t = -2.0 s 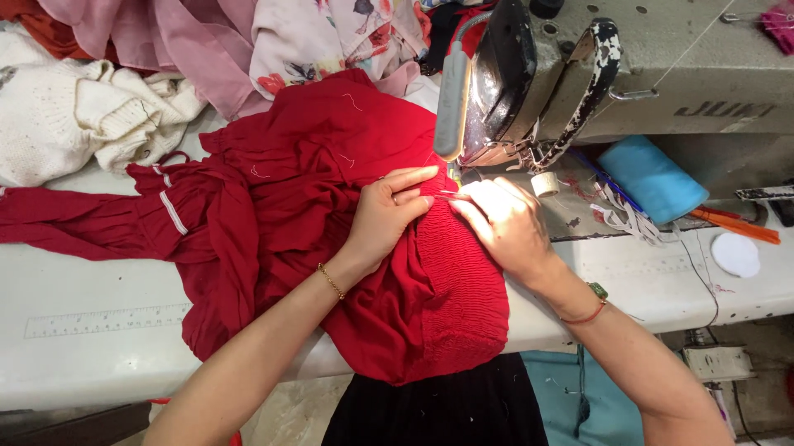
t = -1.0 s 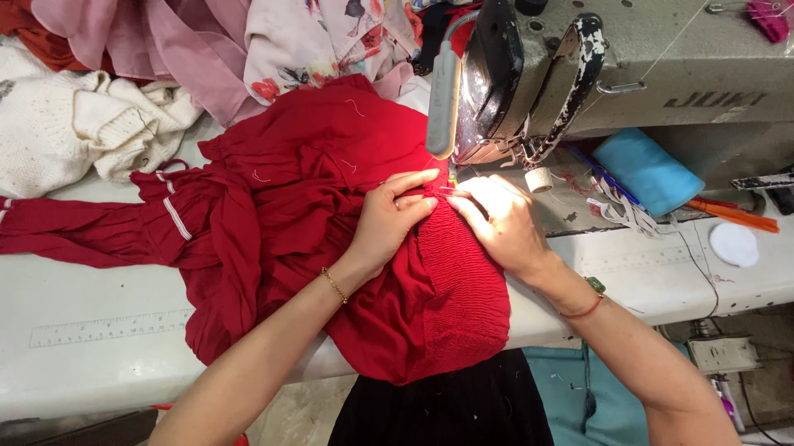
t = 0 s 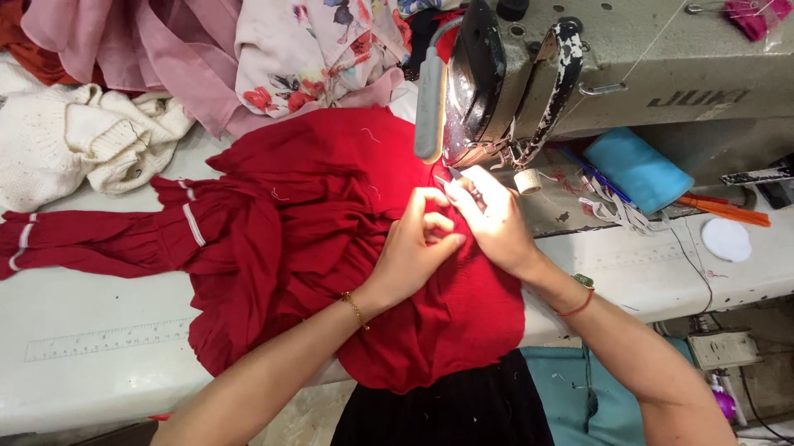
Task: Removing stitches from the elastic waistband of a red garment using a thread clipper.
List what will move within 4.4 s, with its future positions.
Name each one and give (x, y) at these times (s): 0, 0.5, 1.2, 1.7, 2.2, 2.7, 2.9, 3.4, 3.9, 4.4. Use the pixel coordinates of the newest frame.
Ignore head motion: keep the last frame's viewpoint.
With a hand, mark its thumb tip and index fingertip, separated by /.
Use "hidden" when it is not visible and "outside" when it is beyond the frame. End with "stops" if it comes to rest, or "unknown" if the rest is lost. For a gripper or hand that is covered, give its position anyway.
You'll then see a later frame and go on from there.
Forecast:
red garment with elastic waistband: (337, 243) (333, 243) (329, 248) (325, 254) (325, 252) (327, 255) (327, 253) (332, 253) stops
metal thread clipper: (464, 192) (487, 194) (485, 240) (459, 282) (483, 267) (476, 254) (474, 250) (479, 250) (478, 266) (484, 248)
left hand: (459, 238)/(444, 209) (438, 219)/(430, 203) (432, 226)/(451, 221) (425, 243)/(448, 233) (430, 237)/(428, 192) (440, 250)/(442, 202) (441, 247)/(443, 201) (447, 248)/(449, 203) (449, 254)/(455, 208) (455, 257)/(458, 210)
right hand: (454, 194)/(457, 198) (463, 195)/(460, 187) (452, 239)/(460, 229) (444, 281)/(442, 266) (458, 258)/(466, 249) (466, 259)/(477, 238) (464, 256)/(472, 238) (471, 256)/(478, 242) (459, 257)/(465, 237) (483, 241)/(487, 234)

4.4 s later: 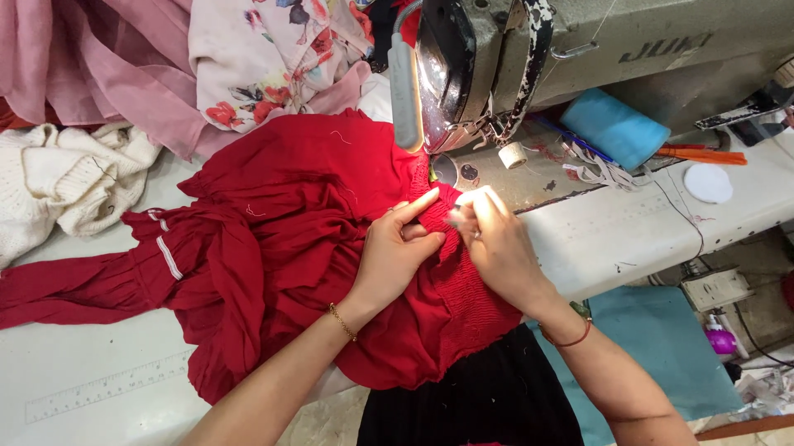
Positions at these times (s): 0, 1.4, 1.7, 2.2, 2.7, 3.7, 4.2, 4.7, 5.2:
metal thread clipper: (468, 224) (486, 221) (490, 238) (469, 264) (466, 259) (473, 238) (479, 228) (467, 219) (467, 274)
left hand: (441, 237)/(437, 190) (436, 233)/(430, 188) (434, 226)/(431, 189) (433, 225)/(427, 185) (434, 226)/(427, 185) (428, 218)/(423, 183) (435, 221)/(430, 185) (437, 224)/(432, 187) (431, 218)/(428, 185)
right hand: (466, 217)/(469, 209) (467, 217)/(484, 220) (464, 233)/(479, 234) (458, 248)/(439, 218) (453, 240)/(442, 211) (468, 233)/(457, 208) (470, 232)/(482, 213) (464, 232)/(468, 222) (463, 247)/(443, 219)

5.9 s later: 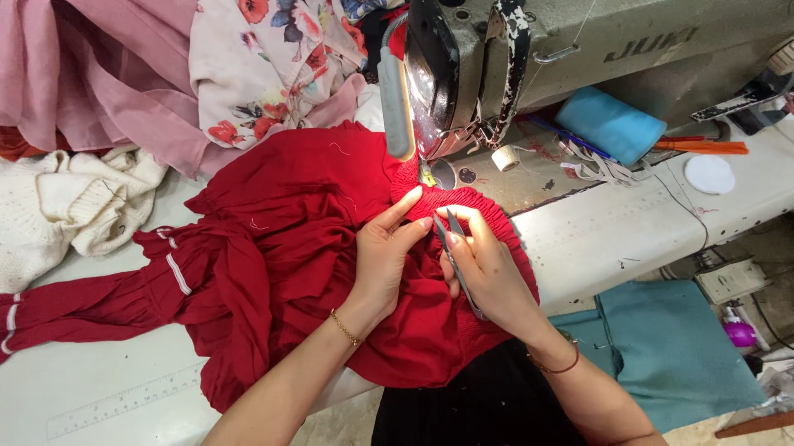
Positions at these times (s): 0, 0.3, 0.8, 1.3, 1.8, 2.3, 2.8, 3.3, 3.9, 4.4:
metal thread clipper: (458, 258) (460, 254) (468, 228) (464, 224) (491, 223) (462, 242) (460, 228) (477, 221) (493, 212) (521, 199)
right hand: (450, 237)/(440, 217) (456, 230)/(443, 217) (449, 226)/(449, 214) (451, 224)/(461, 218) (486, 225)/(483, 216) (454, 250)/(447, 223) (451, 235)/(445, 220) (458, 223)/(455, 215) (476, 214)/(479, 214) (509, 209)/(523, 177)

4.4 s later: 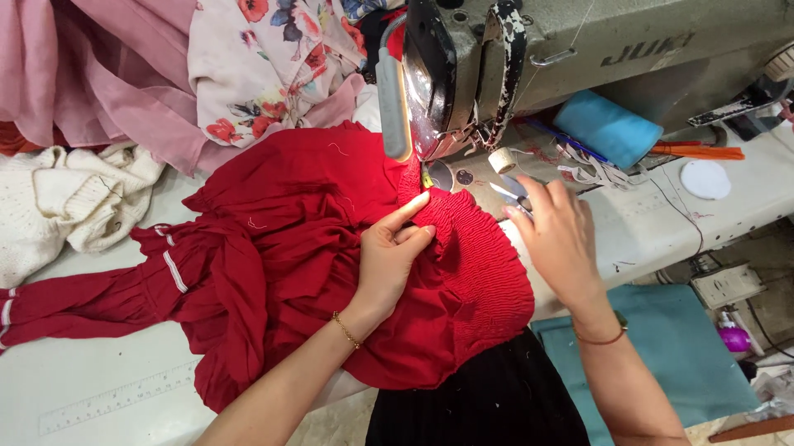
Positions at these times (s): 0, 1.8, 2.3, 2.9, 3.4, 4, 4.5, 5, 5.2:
metal thread clipper: (520, 201) (551, 207) (551, 207) (534, 198) (512, 244) (460, 241) (460, 235) (479, 221) (483, 224)

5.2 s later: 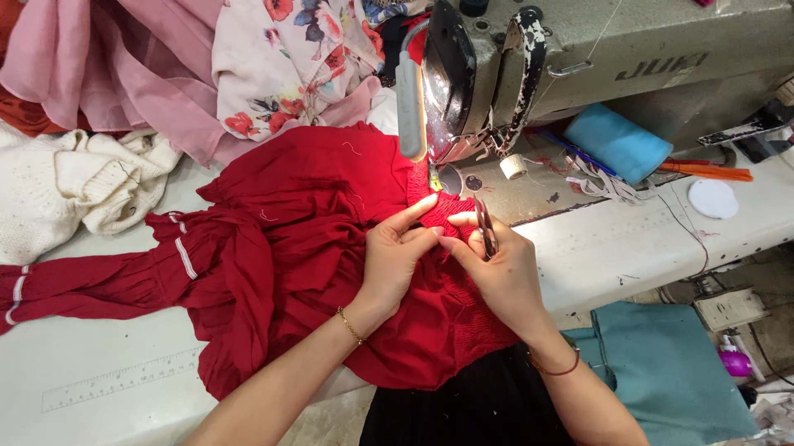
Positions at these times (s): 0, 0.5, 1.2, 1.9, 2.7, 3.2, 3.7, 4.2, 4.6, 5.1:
red garment with elastic waistband: (328, 259) (327, 261) (310, 268) (318, 279) (321, 248) (317, 239) (353, 265) (346, 273) (329, 270) (339, 276)
metal thread clipper: (486, 229) (489, 222) (520, 258) (446, 311) (487, 283) (484, 298) (509, 326) (511, 319) (470, 371) (486, 364)
left hand: (436, 233)/(434, 197) (439, 234)/(434, 198) (402, 241)/(404, 213) (293, 150)/(300, 123) (310, 274)/(290, 226) (309, 322)/(321, 302) (403, 155)/(371, 148) (380, 223)/(360, 226) (406, 278)/(371, 280) (402, 329)/(386, 332)
right hand: (449, 238)/(454, 223) (470, 222)/(473, 228) (503, 259)/(502, 238) (452, 305)/(437, 295) (468, 293)/(467, 274) (474, 305)/(461, 289) (487, 345)/(486, 321) (497, 327)/(482, 309) (454, 375)/(437, 359) (473, 374)/(453, 368)

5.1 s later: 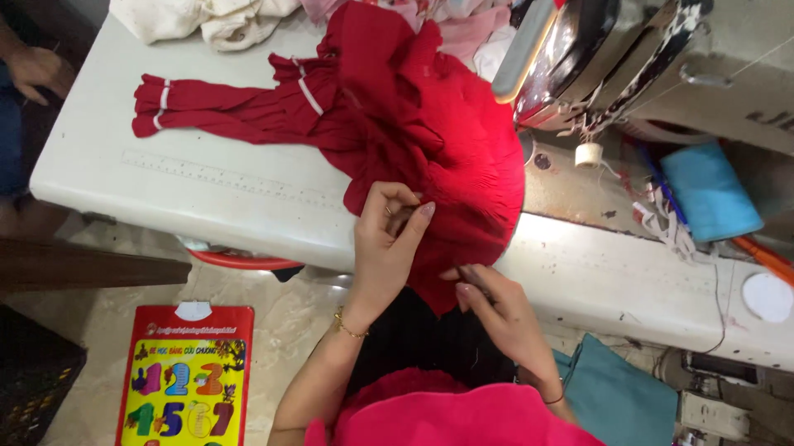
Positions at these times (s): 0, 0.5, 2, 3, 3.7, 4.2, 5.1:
red garment with elastic waistband: (397, 142) (392, 153) (403, 157) (395, 157) (395, 156) (395, 153) (393, 148)
metal thread clipper: (478, 286) (504, 207) (509, 222) (508, 220) (510, 217) (537, 212) (537, 219)
left hand: (427, 207)/(412, 204) (469, 203)/(461, 195) (476, 206)/(499, 185) (476, 203)/(498, 185) (478, 206)/(500, 191) (479, 206)/(499, 180) (476, 206)/(489, 206)
right hand: (462, 288)/(448, 277) (489, 200)/(497, 203) (504, 231)/(502, 196) (502, 228)/(502, 198) (501, 223)/(505, 204) (522, 205)/(521, 190) (521, 214)/(524, 215)

